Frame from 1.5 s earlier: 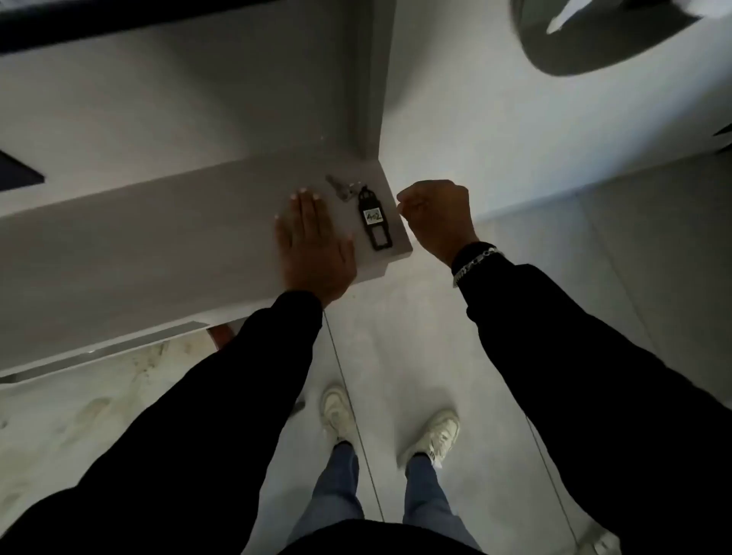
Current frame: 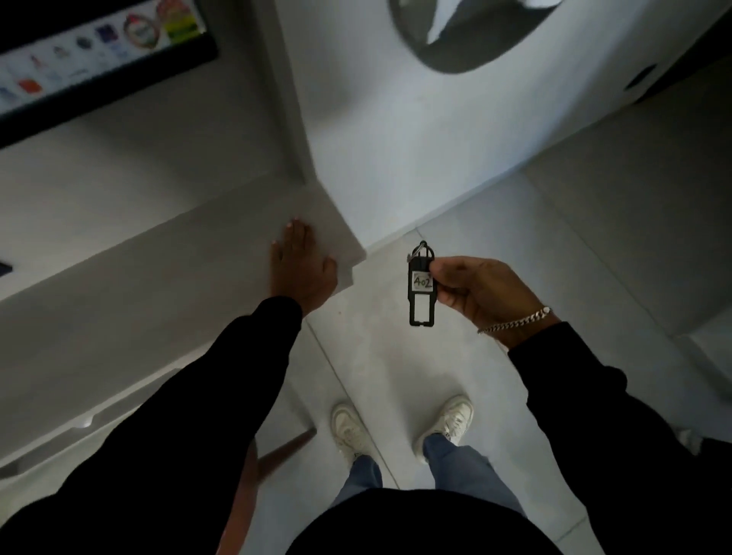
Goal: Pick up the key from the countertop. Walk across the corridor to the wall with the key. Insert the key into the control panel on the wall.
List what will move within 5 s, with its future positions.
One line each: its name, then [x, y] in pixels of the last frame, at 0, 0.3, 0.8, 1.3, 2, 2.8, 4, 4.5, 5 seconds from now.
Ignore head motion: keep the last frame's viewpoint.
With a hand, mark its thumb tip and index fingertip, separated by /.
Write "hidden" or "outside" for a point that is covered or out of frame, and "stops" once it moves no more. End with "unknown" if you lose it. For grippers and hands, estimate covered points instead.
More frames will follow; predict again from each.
key with black tag: [421, 283] [549, 274] outside outside outside outside outside outside outside
left hand: [328, 259]/[304, 227] [466, 244]/[454, 205] [658, 196]/[658, 161] outside outside outside outside outside outside
right hand: [432, 271]/[426, 268] [560, 265]/[551, 262] outside outside outside outside outside outside outside

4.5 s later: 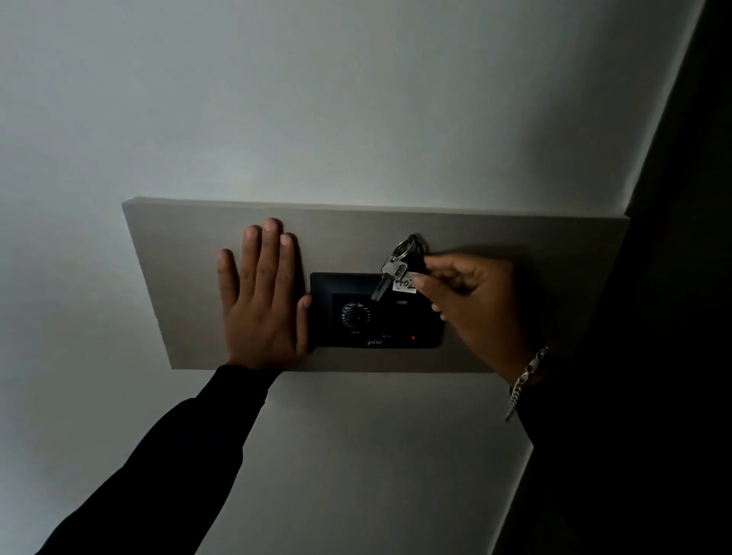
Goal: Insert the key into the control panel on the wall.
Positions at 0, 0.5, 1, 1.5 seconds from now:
key with black tag: [404, 275] [396, 275] [396, 277] [397, 288]
left hand: [304, 287]/[280, 231] [304, 287]/[280, 231] [314, 255]/[281, 197] [313, 265]/[282, 207]
right hand: [415, 277]/[418, 256] [404, 244]/[402, 239] [408, 240]/[401, 232] [414, 255]/[409, 237]

